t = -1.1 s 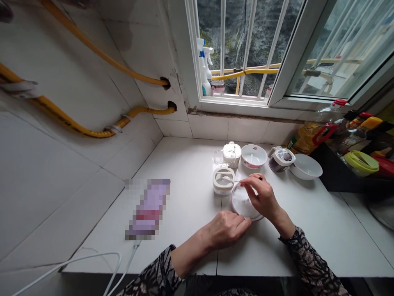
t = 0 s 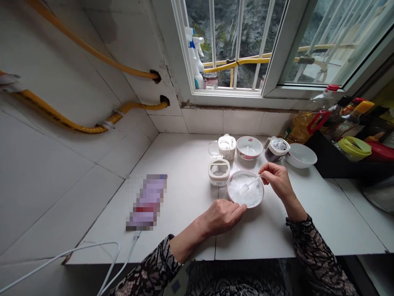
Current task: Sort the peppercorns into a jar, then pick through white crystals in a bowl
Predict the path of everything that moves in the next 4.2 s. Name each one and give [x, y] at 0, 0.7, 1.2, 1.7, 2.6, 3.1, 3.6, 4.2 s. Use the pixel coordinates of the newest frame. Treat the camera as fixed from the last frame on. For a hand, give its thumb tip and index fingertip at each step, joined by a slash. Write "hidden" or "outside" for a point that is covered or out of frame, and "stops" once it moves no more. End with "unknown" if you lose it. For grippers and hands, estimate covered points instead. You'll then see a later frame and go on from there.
small white plastic spoon: [252, 183] [254, 177] [253, 177] [250, 177] [247, 171] [249, 178] [250, 177] [223, 173]
right hand: [262, 175]/[260, 176] [265, 172]/[262, 173] [263, 173]/[260, 174] [263, 171]/[261, 171] [259, 169]/[255, 170] [260, 173]/[256, 174] [262, 170]/[260, 171] [240, 176]/[232, 178]

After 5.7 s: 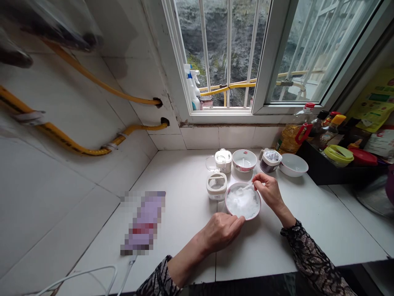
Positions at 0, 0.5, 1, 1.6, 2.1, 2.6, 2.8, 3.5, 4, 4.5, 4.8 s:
small white plastic spoon: [247, 187] [246, 187] [233, 179] [245, 183] [244, 187] [245, 187] [245, 185] [229, 180] [242, 190] [244, 188] [245, 187]
right hand: [256, 182]/[253, 184] [256, 182]/[252, 184] [245, 176]/[244, 176] [254, 179]/[251, 180] [252, 183]/[248, 185] [257, 179]/[255, 180] [254, 178]/[253, 179] [248, 180]/[243, 181] [250, 186]/[246, 188] [254, 182]/[251, 184] [254, 181]/[252, 182]

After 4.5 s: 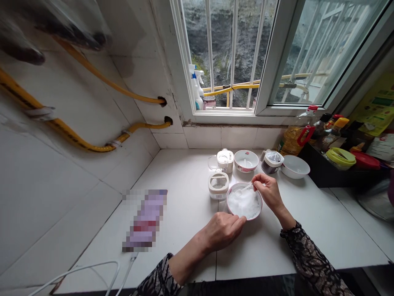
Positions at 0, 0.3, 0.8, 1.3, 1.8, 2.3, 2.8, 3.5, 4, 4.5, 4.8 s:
small white plastic spoon: [246, 188] [247, 187] [246, 188] [245, 187] [226, 182] [247, 185] [245, 187] [245, 185] [225, 185] [257, 185] [252, 194]
right hand: [256, 183]/[253, 184] [256, 182]/[254, 183] [256, 183]/[252, 185] [257, 180]/[255, 182] [239, 182]/[235, 183] [258, 180]/[255, 180] [255, 182]/[252, 183] [256, 179]/[255, 179] [238, 184]/[234, 186] [268, 178]/[265, 179] [261, 184]/[257, 187]

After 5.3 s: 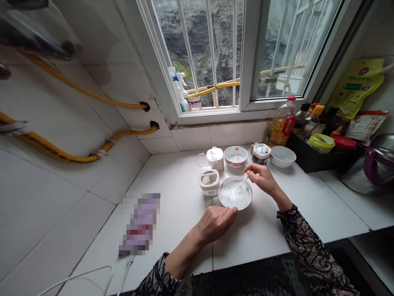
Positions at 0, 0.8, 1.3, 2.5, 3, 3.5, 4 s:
small white plastic spoon: [242, 182] [241, 180] [217, 172] [242, 178] stops
right hand: [246, 172]/[243, 175] [249, 171]/[246, 171] [228, 170]/[224, 170] [247, 170]/[244, 170] stops

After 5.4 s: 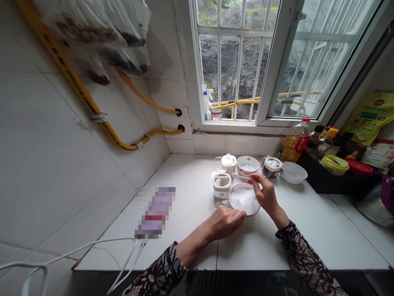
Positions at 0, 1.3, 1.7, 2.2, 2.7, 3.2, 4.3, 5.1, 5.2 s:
small white plastic spoon: [241, 177] [248, 183] [227, 184] [252, 187] [249, 189] [247, 189] [232, 179] [246, 186] [247, 187]
right hand: [250, 179]/[247, 178] [258, 179]/[255, 179] [238, 182]/[234, 183] [258, 181]/[254, 182] [255, 181]/[252, 182] [253, 183]/[249, 184] [243, 180]/[239, 181] [254, 181]/[252, 181] [255, 181]/[252, 181]

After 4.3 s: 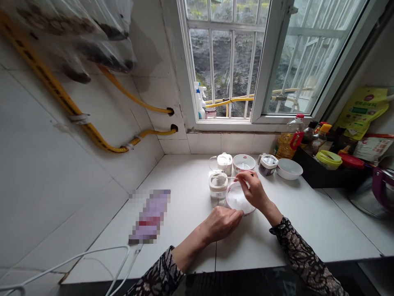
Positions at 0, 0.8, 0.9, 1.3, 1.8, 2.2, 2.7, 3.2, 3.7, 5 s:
small white plastic spoon: [229, 178] [244, 185] [244, 185] [243, 187] [237, 180] [227, 180] [241, 187] [245, 184] [245, 184] [237, 188]
right hand: [240, 178]/[236, 180] [251, 179]/[249, 179] [252, 179]/[249, 179] [249, 180]/[246, 181] [248, 175]/[246, 175] [239, 180]/[234, 182] [247, 181]/[243, 184] [253, 177]/[250, 178] [254, 177]/[251, 178] [245, 184]/[241, 185]

